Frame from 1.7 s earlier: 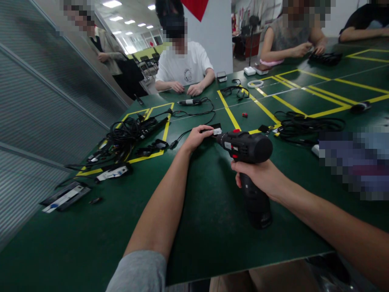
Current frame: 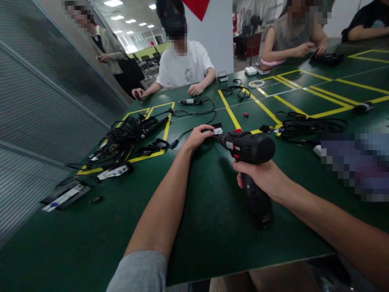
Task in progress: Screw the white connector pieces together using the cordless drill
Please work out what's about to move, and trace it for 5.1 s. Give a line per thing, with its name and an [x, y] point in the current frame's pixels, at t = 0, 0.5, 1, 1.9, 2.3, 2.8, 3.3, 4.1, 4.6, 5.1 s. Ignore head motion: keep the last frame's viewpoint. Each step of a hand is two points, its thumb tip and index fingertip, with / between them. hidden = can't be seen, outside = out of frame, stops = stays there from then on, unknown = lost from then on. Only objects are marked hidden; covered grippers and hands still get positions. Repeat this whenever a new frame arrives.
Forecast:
black cordless drill: [251, 157] [251, 156] [251, 156] [251, 156] [251, 157] [251, 156] [251, 155] [251, 156] [251, 155] [219, 181]
right hand: [233, 168]/[234, 167] [233, 168]/[235, 168] [232, 169]/[234, 166] [232, 168]/[233, 169] [232, 168]/[234, 171] [233, 169]/[236, 169] [233, 168]/[235, 168] [233, 168]/[234, 168] [232, 168]/[234, 169] [225, 199]/[224, 159]

